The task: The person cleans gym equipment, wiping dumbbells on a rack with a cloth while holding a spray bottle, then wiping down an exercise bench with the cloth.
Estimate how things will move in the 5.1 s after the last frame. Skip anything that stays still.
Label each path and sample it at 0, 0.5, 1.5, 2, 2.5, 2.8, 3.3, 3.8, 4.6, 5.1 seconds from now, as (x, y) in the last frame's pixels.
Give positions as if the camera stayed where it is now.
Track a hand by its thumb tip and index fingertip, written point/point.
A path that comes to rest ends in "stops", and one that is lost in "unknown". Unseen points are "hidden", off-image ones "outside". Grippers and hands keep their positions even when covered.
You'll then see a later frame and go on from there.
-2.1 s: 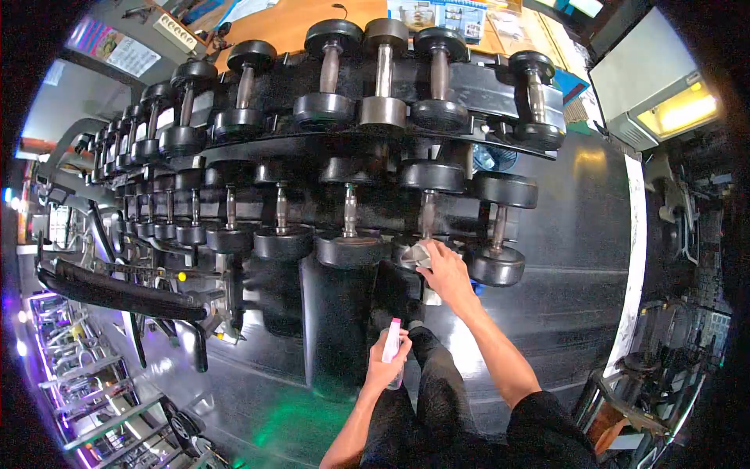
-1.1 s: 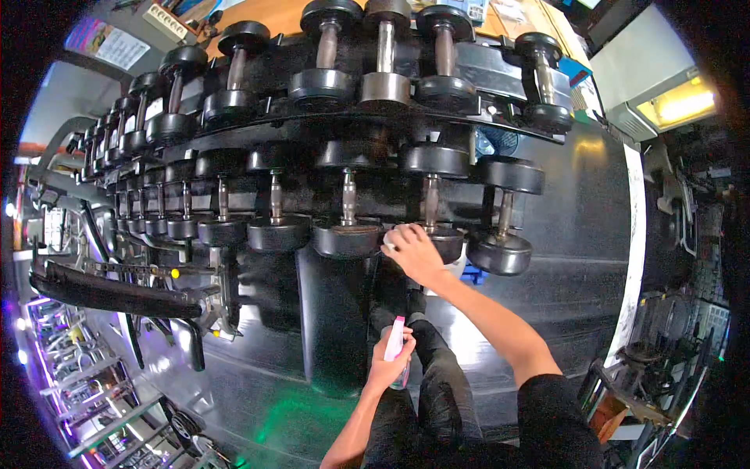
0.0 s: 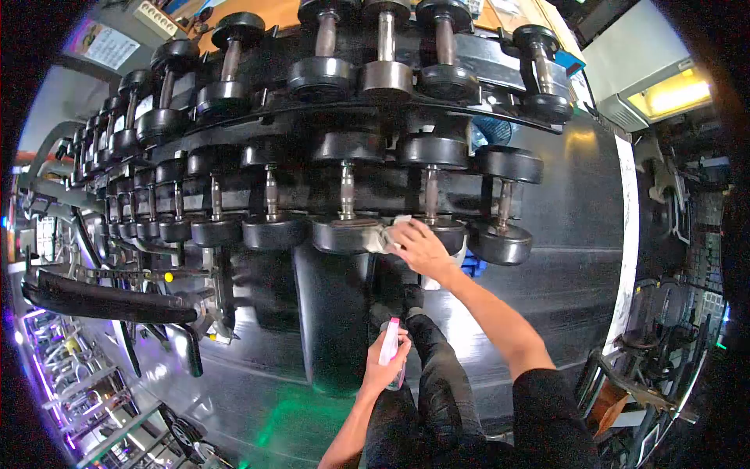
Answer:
spray bottle with pink nozzle: (390, 351) (393, 348) (392, 364) (382, 369) (393, 372) (389, 374) (393, 377) (390, 377) (391, 418) outside
beige cleaning cloth: (387, 237) (461, 236) (459, 249) (429, 257) (422, 283) (424, 257) (415, 272) (402, 279) (444, 346) (521, 423)
left hand: (410, 340)/(405, 329) (411, 341)/(408, 331) (410, 357)/(408, 347) (400, 363)/(399, 353) (412, 366)/(410, 354) (409, 367)/(406, 357) (412, 371)/(410, 359) (409, 371)/(406, 359) (412, 409)/(408, 397) (476, 468)/(474, 462)
right hand: (408, 244)/(393, 236) (463, 251)/(469, 233) (455, 270)/(462, 256) (444, 239)/(435, 235) (435, 269)/(427, 270) (439, 240)/(430, 237) (425, 258)/(415, 257) (418, 270)/(405, 267) (458, 349)/(455, 330) (529, 437)/(533, 417)

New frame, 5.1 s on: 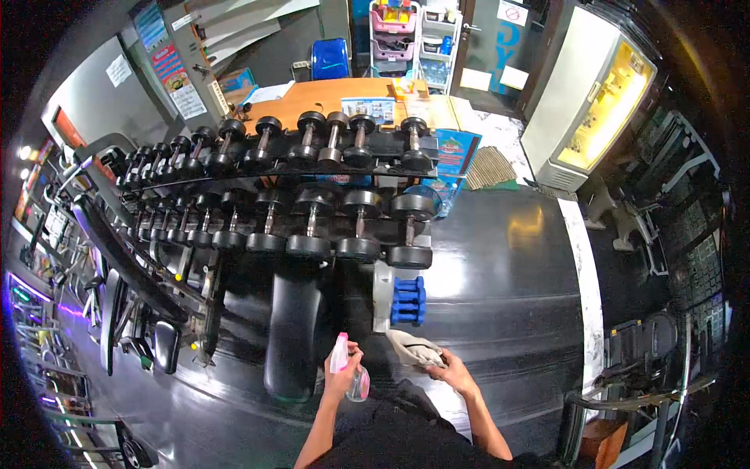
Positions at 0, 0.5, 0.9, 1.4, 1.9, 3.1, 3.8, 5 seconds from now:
spray bottle with pink nozzle: (346, 363) (383, 370) (390, 328) (398, 269) (421, 232) (425, 210) (424, 216) (420, 224)
beige cleaning cloth: (415, 349) (469, 343) (474, 308) (460, 262) (447, 224) (444, 196) (383, 206) (410, 198)
left hand: (360, 351)/(356, 341) (401, 358)/(398, 349) (406, 315)/(402, 306) (412, 258)/(409, 250) (429, 221)/(424, 216) (430, 204)/(426, 204) (424, 209)/(417, 206) (421, 216)/(418, 218)
right hand: (427, 365)/(429, 349) (488, 340)/(470, 336) (500, 293)/(478, 288) (476, 244)/(455, 241) (460, 216)/(443, 212) (444, 198)/(442, 199) (388, 205)/(386, 206) (430, 196)/(420, 190)

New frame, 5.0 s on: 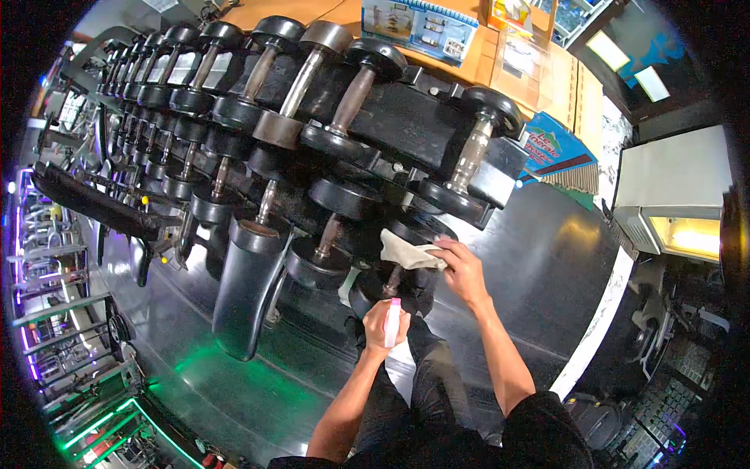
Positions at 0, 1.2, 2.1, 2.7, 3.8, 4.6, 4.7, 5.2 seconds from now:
spray bottle with pink nozzle: (391, 324) (391, 320) (396, 318) (395, 316) (397, 316) (396, 328) (387, 329) (332, 375)
beige cleaning cloth: (410, 252) (439, 234) hidden hidden (465, 251) (419, 291) (425, 295) (428, 264)
left hand: (403, 307)/(399, 307) (406, 305)/(399, 303) (411, 301)/(403, 304) (410, 299)/(402, 301) (411, 301)/(404, 299) (408, 312)/(403, 311) (402, 314)/(398, 314) (352, 366)/(353, 365)
right hand: (448, 264)/(434, 249) (448, 235)/(456, 222) (421, 206)/(422, 198) (436, 205)/(436, 201) (451, 228)/(449, 221) (440, 295)/(430, 284) (450, 303)/(440, 296) (431, 270)/(428, 251)

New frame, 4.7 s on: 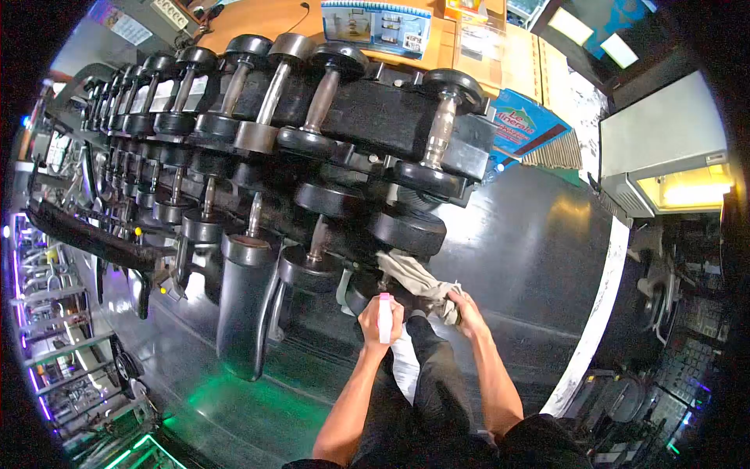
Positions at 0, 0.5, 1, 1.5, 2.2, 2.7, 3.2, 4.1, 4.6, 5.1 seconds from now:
spray bottle with pink nozzle: (384, 319) (335, 372) (309, 385) (331, 384) (326, 390) (313, 390) (319, 370) (365, 335) (360, 346) (336, 351)
beige cleaning cloth: (420, 283) (414, 245) (395, 236) (459, 295) (414, 256) (365, 262) (394, 267) (416, 274) (377, 277) (353, 261)
left hand: (397, 302)/(393, 303) (353, 360)/(355, 360) (327, 375)/(329, 375) (348, 373)/(350, 375) (340, 376)/(343, 379) (329, 378)/(331, 378) (336, 366)/(334, 360) (379, 325)/(374, 326) (375, 332)/(372, 333) (348, 333)/(344, 328)
right hand: (445, 288)/(435, 282) (418, 249)/(412, 231) (406, 239)/(410, 217) (477, 280)/(464, 267) (431, 242)/(425, 234) (380, 248)/(369, 243) (412, 266)/(402, 253) (416, 288)/(415, 273) (384, 291)/(380, 279) (365, 272)/(365, 266)

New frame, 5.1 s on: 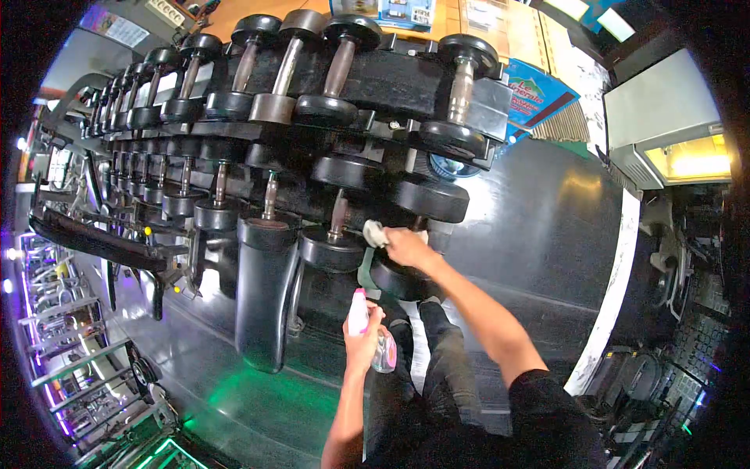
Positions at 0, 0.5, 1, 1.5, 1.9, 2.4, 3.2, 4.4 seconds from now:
spray bottle with pink nozzle: (368, 326) (373, 336) (379, 345) (374, 350) (368, 351) (385, 345) (363, 360) (375, 368)
beige cleaning cloth: (377, 234) (408, 267) (431, 248) (382, 242) (415, 263) (470, 279) (372, 273) (438, 292)
left hand: (380, 306)/(375, 301) (386, 317)/(383, 315) (394, 328)/(390, 325) (387, 333)/(384, 330) (384, 334)/(380, 332) (398, 342)/(393, 341) (376, 353)/(372, 349) (393, 359)/(390, 356)
right hand: (391, 245)/(390, 238) (424, 273)/(424, 270) (430, 258)/(430, 255) (380, 251)/(386, 244) (420, 276)/(420, 269) (465, 283)/(468, 273) (368, 292)/(362, 279) (426, 300)/(428, 302)

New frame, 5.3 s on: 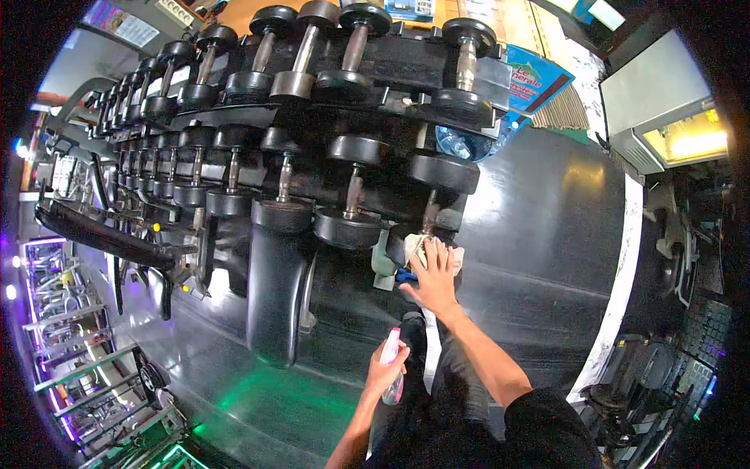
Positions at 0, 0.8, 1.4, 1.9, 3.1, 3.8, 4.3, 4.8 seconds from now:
spray bottle with pink nozzle: (390, 358) (375, 362) (384, 364) (382, 368) (379, 366) (373, 375) (380, 417) outside
beige cleaning cloth: (431, 251) (401, 244) (449, 286) (427, 280) (412, 287) (401, 270) (419, 296) (506, 385)
left hand: (407, 346)/(404, 344) (391, 350)/(389, 349) (398, 352)/(395, 350) (396, 357)/(393, 354) (395, 360)/(391, 355) (389, 366)/(386, 361) (394, 405)/(390, 399) outside
right hand: (415, 272)/(417, 254) (386, 259)/(382, 249) (463, 270)/(455, 264) (439, 267)/(435, 259) (426, 266)/(414, 262) (415, 257)/(406, 252) (432, 294)/(420, 287) (529, 376)/(514, 373)

